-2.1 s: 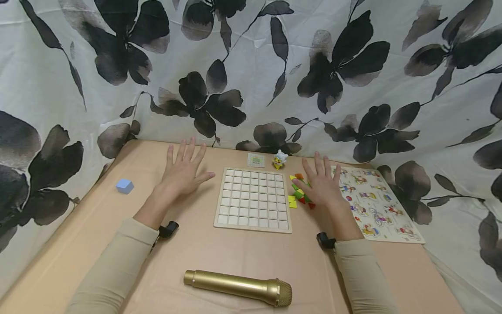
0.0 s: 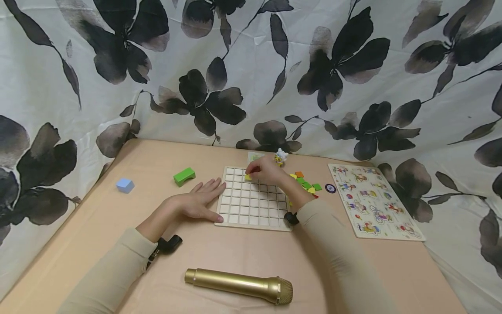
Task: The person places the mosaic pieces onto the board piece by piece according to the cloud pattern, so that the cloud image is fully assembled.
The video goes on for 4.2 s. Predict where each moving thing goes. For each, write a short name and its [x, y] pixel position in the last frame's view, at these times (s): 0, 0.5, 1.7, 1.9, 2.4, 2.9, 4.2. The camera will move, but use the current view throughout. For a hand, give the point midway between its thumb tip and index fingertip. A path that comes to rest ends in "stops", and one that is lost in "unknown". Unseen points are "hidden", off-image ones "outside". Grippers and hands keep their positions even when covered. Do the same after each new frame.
orange square mosaic piece: [299, 174] [299, 174] [300, 174] [300, 174] [276, 161] [256, 178] [255, 180]
right hand: [246, 176] [244, 178] [296, 173] [298, 171] [277, 160] [256, 177] [292, 172]

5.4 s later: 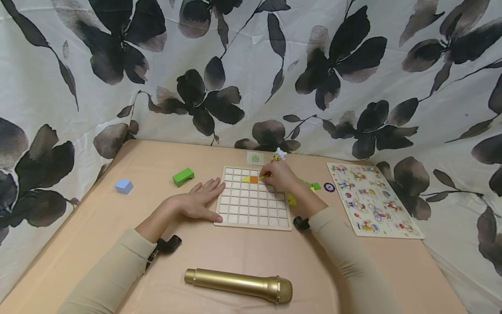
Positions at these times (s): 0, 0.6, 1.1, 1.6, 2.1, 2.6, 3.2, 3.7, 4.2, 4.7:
yellow mosaic piece: [301, 189] [301, 189] [301, 189] [301, 189] [302, 187] [280, 175] [238, 185] stops
right hand: [260, 179] [258, 183] [263, 176] [294, 181] [300, 189] [279, 176] [237, 183] [233, 184] [240, 177] [272, 163]

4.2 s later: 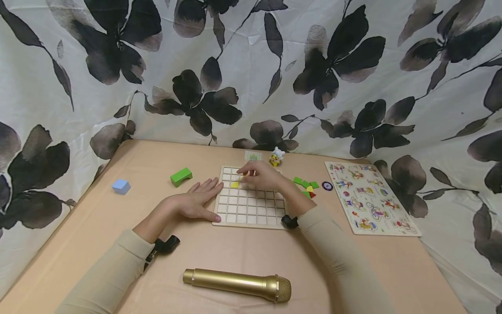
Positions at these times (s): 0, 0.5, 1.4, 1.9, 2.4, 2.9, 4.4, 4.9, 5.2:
green square mosaic piece: [290, 184] [290, 184] [289, 183] [263, 176] [246, 183] [244, 187] stops
green square mosaic piece: [298, 181] [298, 181] [298, 181] [298, 181] [298, 181] [298, 181] [297, 181] [286, 173] [263, 167]
right hand: [238, 177] [271, 162] [287, 181] [264, 174] [246, 184] [244, 187] [294, 182] [284, 170] [263, 168]

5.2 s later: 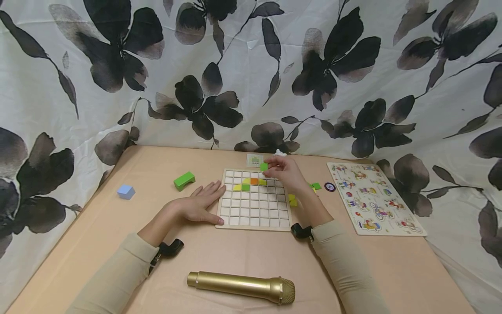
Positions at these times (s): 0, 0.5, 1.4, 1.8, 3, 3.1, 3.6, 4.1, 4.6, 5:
green square mosaic piece: [264, 167] [254, 187] stops
green square mosaic piece: [307, 186] [307, 186] [307, 186] [307, 186] [284, 168] [278, 170] [263, 187] stops
right hand: [264, 168] [254, 188] [283, 167] [304, 179] [284, 168] [278, 170] [263, 188] [267, 181] [298, 180] [310, 191]

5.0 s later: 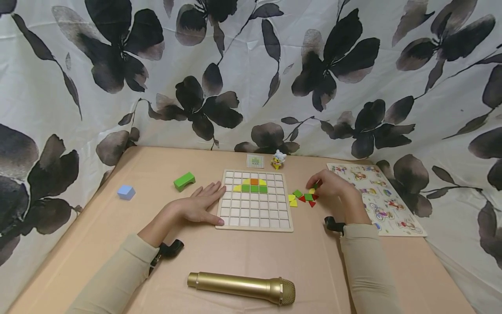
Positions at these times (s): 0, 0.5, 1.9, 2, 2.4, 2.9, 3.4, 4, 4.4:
yellow mosaic piece: [312, 191] [309, 188] [270, 189] stops
yellow mosaic piece: [292, 198] [292, 198] [292, 198] [292, 198] [292, 198] [292, 198] [291, 197] [277, 180] [244, 188]
right hand: [310, 192] [308, 190] [269, 190] [268, 191] [284, 176] [295, 193] [289, 198] [274, 181] [243, 190]

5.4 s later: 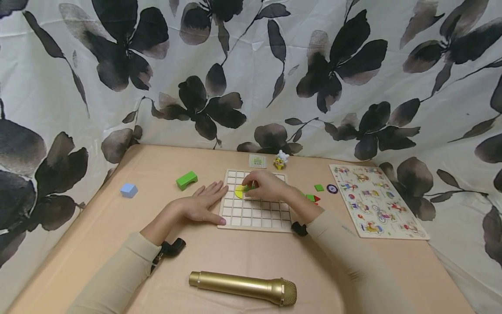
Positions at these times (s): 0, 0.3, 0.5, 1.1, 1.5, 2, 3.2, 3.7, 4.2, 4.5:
green square mosaic piece: hidden hidden hidden hidden [299, 193] [299, 193] [248, 195] stops
right hand: [242, 191] [266, 185] [281, 186] [296, 206] [295, 196] [297, 194] [246, 198] [251, 192] [289, 176] [307, 186]

